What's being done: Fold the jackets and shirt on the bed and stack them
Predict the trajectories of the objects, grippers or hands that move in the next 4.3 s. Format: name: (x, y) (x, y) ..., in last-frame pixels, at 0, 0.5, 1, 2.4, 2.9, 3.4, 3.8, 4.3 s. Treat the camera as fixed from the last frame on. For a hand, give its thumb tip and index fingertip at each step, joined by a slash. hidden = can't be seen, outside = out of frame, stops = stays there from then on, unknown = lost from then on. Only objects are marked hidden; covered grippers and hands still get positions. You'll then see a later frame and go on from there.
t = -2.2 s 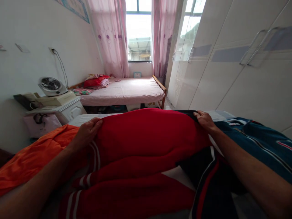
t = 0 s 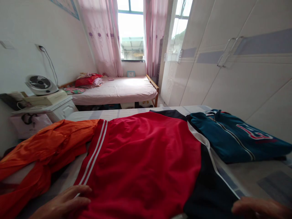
red jacket with navy sleeves: (144, 154) (145, 162) (143, 161) (144, 161) (142, 143) (140, 142) (142, 144) (143, 144)

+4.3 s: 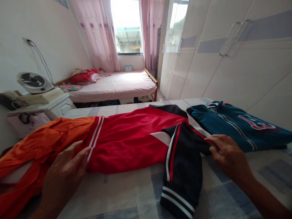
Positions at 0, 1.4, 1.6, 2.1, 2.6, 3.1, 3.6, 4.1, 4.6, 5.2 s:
red jacket with navy sleeves: (144, 139) (153, 138) (152, 140) (147, 140) (144, 139) (144, 137) (145, 139) (150, 144) (151, 143) (145, 145)
right hand: (209, 145)/(203, 141) (201, 152)/(195, 149) (200, 151)/(196, 145) (198, 151)/(193, 148) (177, 142)/(172, 138) (168, 106)/(171, 105) (171, 106)/(171, 106) (187, 126)/(185, 126) (178, 108)/(175, 110) (158, 107)/(158, 107)

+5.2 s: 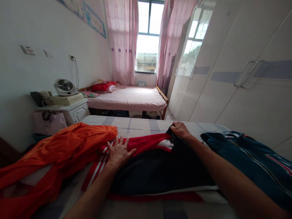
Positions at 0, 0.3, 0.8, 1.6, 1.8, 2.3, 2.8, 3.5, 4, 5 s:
red jacket with navy sleeves: (155, 167) (157, 166) (158, 169) (154, 167) (153, 166) (156, 168) (151, 166) (153, 169) (158, 174) (153, 169)
left hand: (136, 148)/(129, 138) (135, 148)/(128, 138) (123, 142)/(121, 140) (125, 146)/(125, 138) (124, 143)/(123, 136) (118, 154)/(119, 146) (178, 186)/(184, 174) (208, 182)/(220, 182) unknown
right hand: (173, 127)/(172, 127) (210, 122)/(206, 117) (212, 163)/(207, 162) (194, 140)/(192, 141) (197, 142)/(194, 141) (216, 162)/(218, 158) (226, 166)/(218, 158) (219, 161)/(223, 156) (222, 159)/(215, 146) (202, 142)/(196, 141)

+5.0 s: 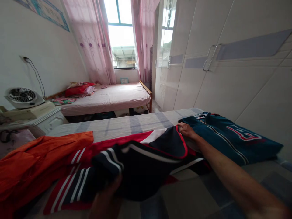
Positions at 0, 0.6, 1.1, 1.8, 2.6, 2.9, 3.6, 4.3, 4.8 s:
red jacket with navy sleeves: (132, 165) (136, 163) (139, 161) (137, 163) (135, 161) (134, 163) (139, 162) (137, 163) (136, 162)
left hand: (114, 172)/(117, 161) (92, 162)/(93, 153) (82, 169)/(80, 166) (90, 163)/(88, 154) (83, 156)/(85, 146) (93, 155)/(94, 143) (74, 167)/(73, 160) (83, 164)/(81, 167) (82, 158)/(85, 161)
right hand: (179, 127)/(174, 128) (174, 124)/(172, 127) (175, 124)/(175, 127) (158, 136)/(159, 134) (159, 130)/(159, 131) (150, 137)/(148, 129) (164, 134)/(166, 126) (148, 152)/(147, 140) (130, 159)/(130, 147)

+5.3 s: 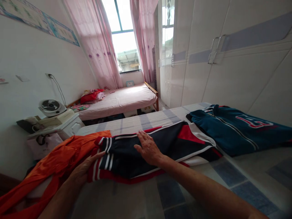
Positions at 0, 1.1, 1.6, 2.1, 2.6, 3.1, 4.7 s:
red jacket with navy sleeves: (148, 152) (178, 145) (162, 122) (151, 144) (155, 159) (155, 161) (157, 159)
left hand: (109, 154)/(108, 151) (160, 137)/(159, 139) (165, 108)/(168, 98) (167, 170)/(179, 159) (139, 158)/(138, 146) (133, 130)/(135, 134) (148, 148)/(153, 140)
right hand: (134, 147)/(136, 136) (204, 127)/(202, 119) (179, 127)/(176, 126) unknown

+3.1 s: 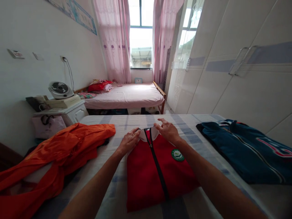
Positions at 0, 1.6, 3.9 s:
red jacket with navy sleeves: (157, 167) (160, 165) (196, 154)
left hand: (141, 130)/(142, 135) (154, 153)/(160, 145) (174, 138)/(177, 135)
right hand: (156, 125)/(158, 122) (157, 119)/(156, 122) (252, 162)/(249, 158)

